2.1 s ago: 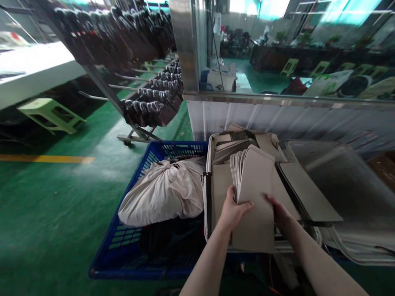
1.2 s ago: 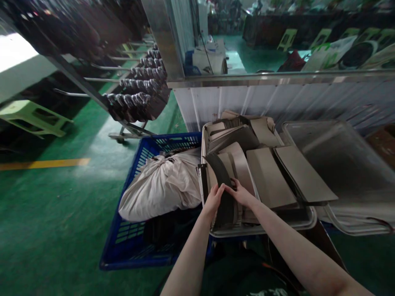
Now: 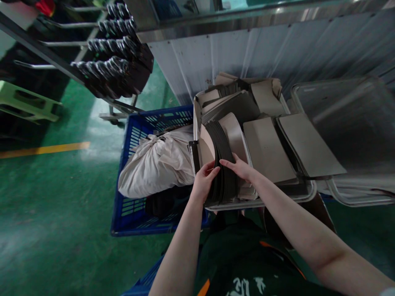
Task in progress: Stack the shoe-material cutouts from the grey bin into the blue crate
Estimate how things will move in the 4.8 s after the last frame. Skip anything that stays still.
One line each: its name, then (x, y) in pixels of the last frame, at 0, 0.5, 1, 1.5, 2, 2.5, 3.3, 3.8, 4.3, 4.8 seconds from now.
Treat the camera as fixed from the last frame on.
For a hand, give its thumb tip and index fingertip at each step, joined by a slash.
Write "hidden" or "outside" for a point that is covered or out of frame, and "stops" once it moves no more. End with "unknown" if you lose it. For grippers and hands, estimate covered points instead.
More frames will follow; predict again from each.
left hand: (218, 169)/(217, 162) (219, 170)/(216, 165) (213, 171)/(211, 169) (213, 170)/(211, 170) (214, 170)/(212, 170) (226, 174)/(221, 169) (226, 173)/(222, 170) (221, 173)/(220, 171) (220, 174)/(216, 162) (232, 175)/(227, 173)

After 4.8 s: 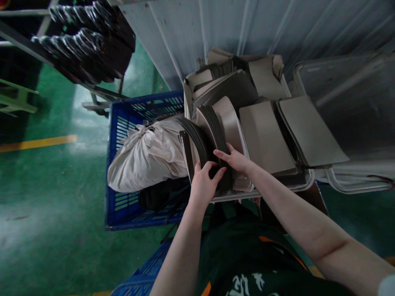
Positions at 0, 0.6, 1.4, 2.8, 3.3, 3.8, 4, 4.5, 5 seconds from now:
left hand: (224, 169)/(219, 166) (220, 169)/(218, 167) (216, 170)/(214, 169) (224, 169)/(222, 167) (221, 169)/(220, 169) (221, 169)/(220, 169) (221, 169)/(219, 167) (233, 169)/(226, 167) (231, 152)/(198, 136)
right hand: (217, 151)/(219, 143) (219, 151)/(220, 143) (220, 149)/(219, 144) (223, 149)/(221, 143) (224, 149)/(222, 144) (223, 149)/(221, 144) (224, 149)/(221, 144) (224, 148)/(222, 144) (240, 137)/(221, 144)

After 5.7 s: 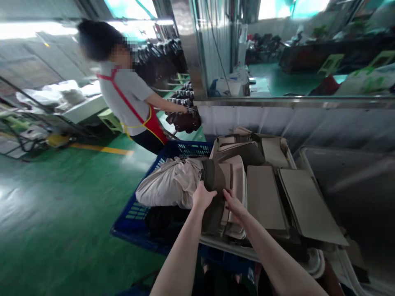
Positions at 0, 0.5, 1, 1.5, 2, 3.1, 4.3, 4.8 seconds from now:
thick stack of beige and dark cutouts: (214, 193) outside outside outside hidden hidden hidden hidden
thin stack of curved beige cutouts: hidden hidden hidden (216, 198) (216, 198) (214, 194) (223, 190) (213, 192)
left hand: (215, 191)/(205, 183) outside outside unknown
right hand: (225, 189)/(223, 186) outside outside outside (220, 261)/(218, 253) (212, 206)/(221, 196) (221, 188)/(213, 191) (207, 192)/(209, 190)

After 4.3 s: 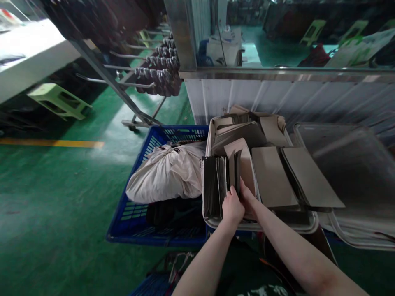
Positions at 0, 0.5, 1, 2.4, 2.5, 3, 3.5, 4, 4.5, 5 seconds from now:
thin stack of curved beige cutouts: (233, 177) (224, 180) (228, 184) (229, 186) (230, 186) (227, 187) (225, 186) stops
left hand: (238, 201)/(232, 188) (225, 203)/(219, 190) (235, 202)/(227, 189) (227, 198)/(224, 189) (227, 198)/(225, 189) (222, 198)/(218, 186) (235, 203)/(228, 196) (236, 203)/(227, 197) (227, 200)/(227, 197) (229, 198)/(232, 192)
right hand: (240, 178)/(229, 181) (226, 184)/(224, 180) (228, 188)/(227, 181) (229, 189)/(226, 183) (229, 189)/(226, 183) (229, 190)/(226, 183) (231, 189)/(228, 183) (231, 189)/(228, 183) (232, 188)/(229, 181) (236, 186)/(232, 180)

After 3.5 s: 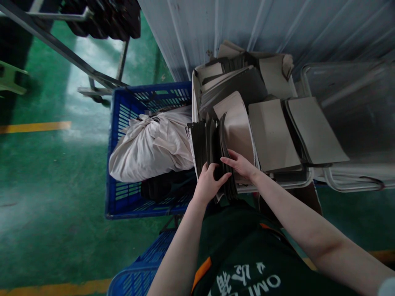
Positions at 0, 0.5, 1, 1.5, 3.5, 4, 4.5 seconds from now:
thin stack of curved beige cutouts: (217, 155) (217, 154) (215, 153) (218, 152) outside outside outside
single curved dark-backed cutout: hidden hidden (223, 150) (226, 145) hidden hidden (236, 145)
stack of rectangular grey-beige cutouts: (197, 146) (197, 146) (197, 146) (197, 146) hidden hidden (202, 174)
left hand: (229, 174)/(221, 167) (231, 175)/(220, 168) (220, 172)/(219, 169) (222, 170)/(226, 161) outside outside outside

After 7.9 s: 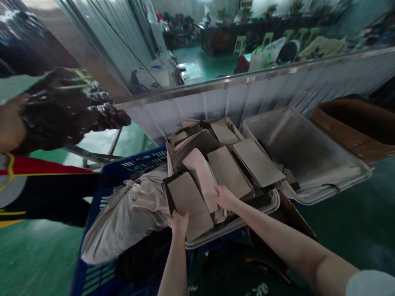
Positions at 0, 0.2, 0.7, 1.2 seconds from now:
single curved dark-backed cutout: (202, 177) (202, 177) (199, 170) (193, 174)
left hand: (187, 209)/(176, 210) (189, 206)/(175, 205) (191, 204)/(180, 206) (191, 200)/(180, 202)
right hand: (212, 196)/(214, 190) (210, 183)/(216, 180) (203, 180)/(212, 176) (201, 185)/(206, 174)

